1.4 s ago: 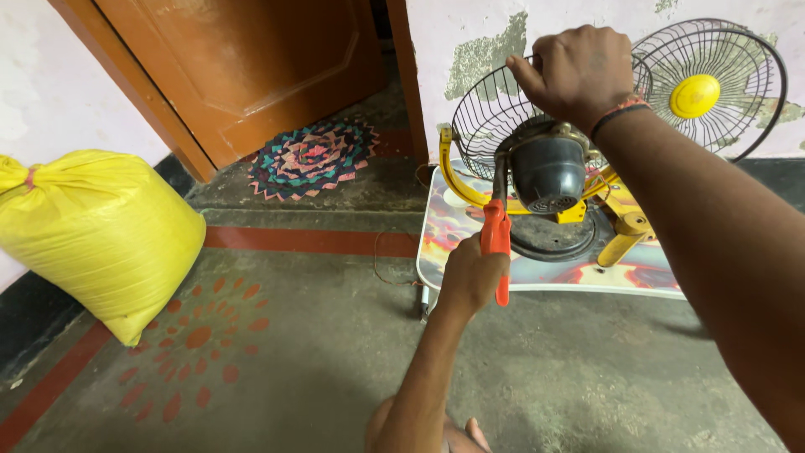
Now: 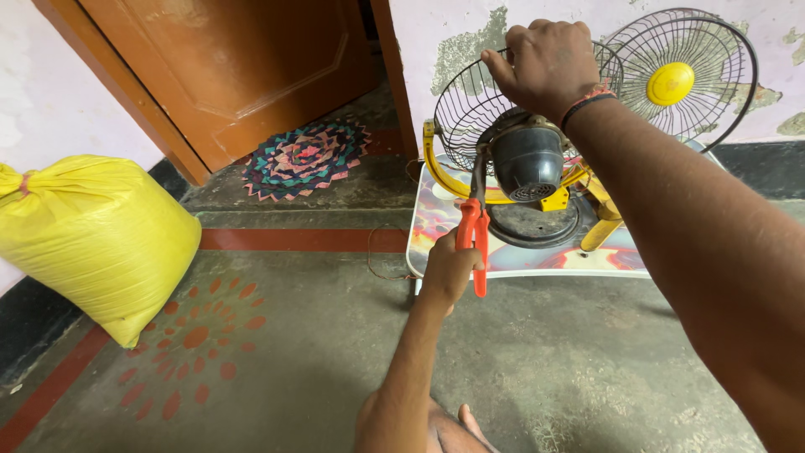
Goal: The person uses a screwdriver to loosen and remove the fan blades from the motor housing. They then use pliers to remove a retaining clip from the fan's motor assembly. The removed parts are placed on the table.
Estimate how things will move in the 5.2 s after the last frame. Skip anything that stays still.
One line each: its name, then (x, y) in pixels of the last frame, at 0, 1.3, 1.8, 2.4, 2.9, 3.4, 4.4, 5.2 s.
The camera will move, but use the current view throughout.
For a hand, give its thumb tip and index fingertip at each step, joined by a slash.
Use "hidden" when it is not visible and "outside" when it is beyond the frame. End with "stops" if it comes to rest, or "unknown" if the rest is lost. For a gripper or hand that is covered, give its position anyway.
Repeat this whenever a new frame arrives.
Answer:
red-handled pliers: (474, 214) (482, 205) (478, 212) (478, 211) (487, 220) (535, 228) (544, 204) (544, 203)
left hand: (478, 261)/(485, 227) (467, 250)/(497, 213) (475, 259)/(487, 221) (459, 254)/(476, 202) (472, 264)/(507, 223) (535, 275)/(529, 265) (531, 121)/(523, 95) (524, 120)/(533, 118)

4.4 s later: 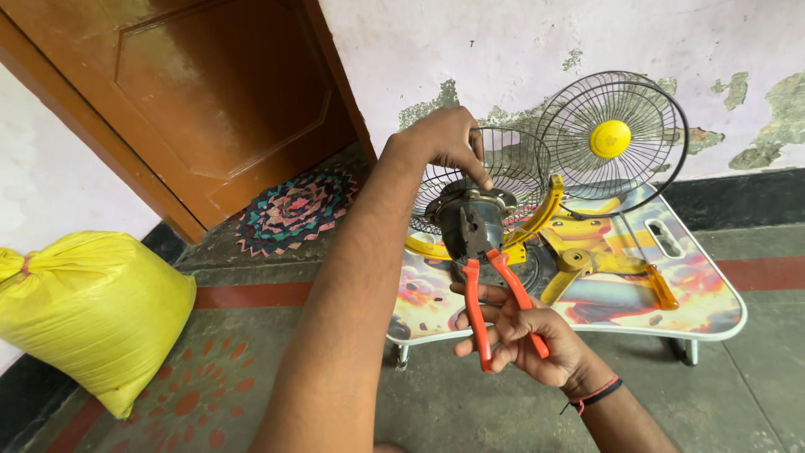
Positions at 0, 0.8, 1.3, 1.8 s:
red-handled pliers: (488, 271) (490, 267) (492, 273) (547, 295)
left hand: (478, 188)/(472, 161) (468, 190)/(481, 183) (470, 191)/(481, 187) (478, 189)/(488, 183)
right hand: (515, 332)/(463, 288) (522, 324)/(462, 282) (493, 327)/(479, 295) (574, 351)/(527, 298)

